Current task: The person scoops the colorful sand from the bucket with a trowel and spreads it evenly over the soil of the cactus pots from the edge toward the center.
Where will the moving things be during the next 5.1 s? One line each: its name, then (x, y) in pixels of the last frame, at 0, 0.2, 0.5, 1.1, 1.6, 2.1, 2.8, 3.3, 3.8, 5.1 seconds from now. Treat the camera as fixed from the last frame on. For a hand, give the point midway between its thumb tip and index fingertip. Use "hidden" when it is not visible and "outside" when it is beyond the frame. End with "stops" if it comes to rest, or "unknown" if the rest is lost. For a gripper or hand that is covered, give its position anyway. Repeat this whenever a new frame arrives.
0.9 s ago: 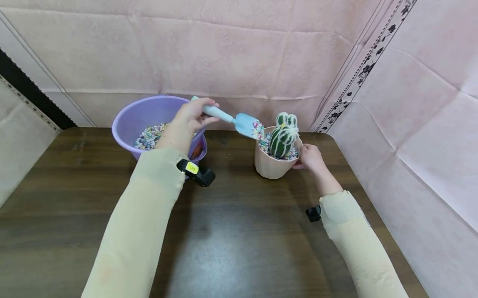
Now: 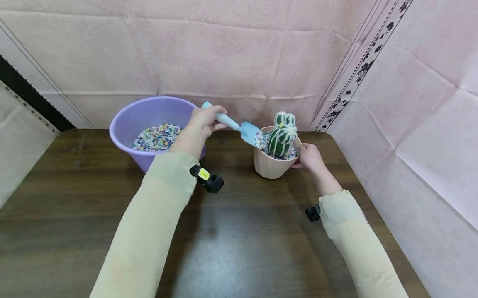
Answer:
light blue trowel: (240, 128) (241, 129) (241, 132) (234, 130) (232, 129) (235, 130) (241, 130) (223, 117) (195, 108) (132, 125)
left hand: (221, 110) (222, 109) (223, 110) (213, 110) (214, 109) (219, 107) (227, 104) (205, 93) (172, 81) (110, 97)
right hand: (296, 148) (296, 147) (297, 146) (293, 150) (294, 148) (290, 145) (290, 145) (290, 143) (287, 136) (287, 141)

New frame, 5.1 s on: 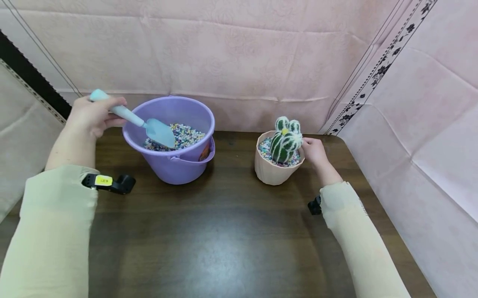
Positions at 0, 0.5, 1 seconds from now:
light blue trowel: (144, 125) (151, 136) hidden
left hand: (124, 97) (132, 107) unknown

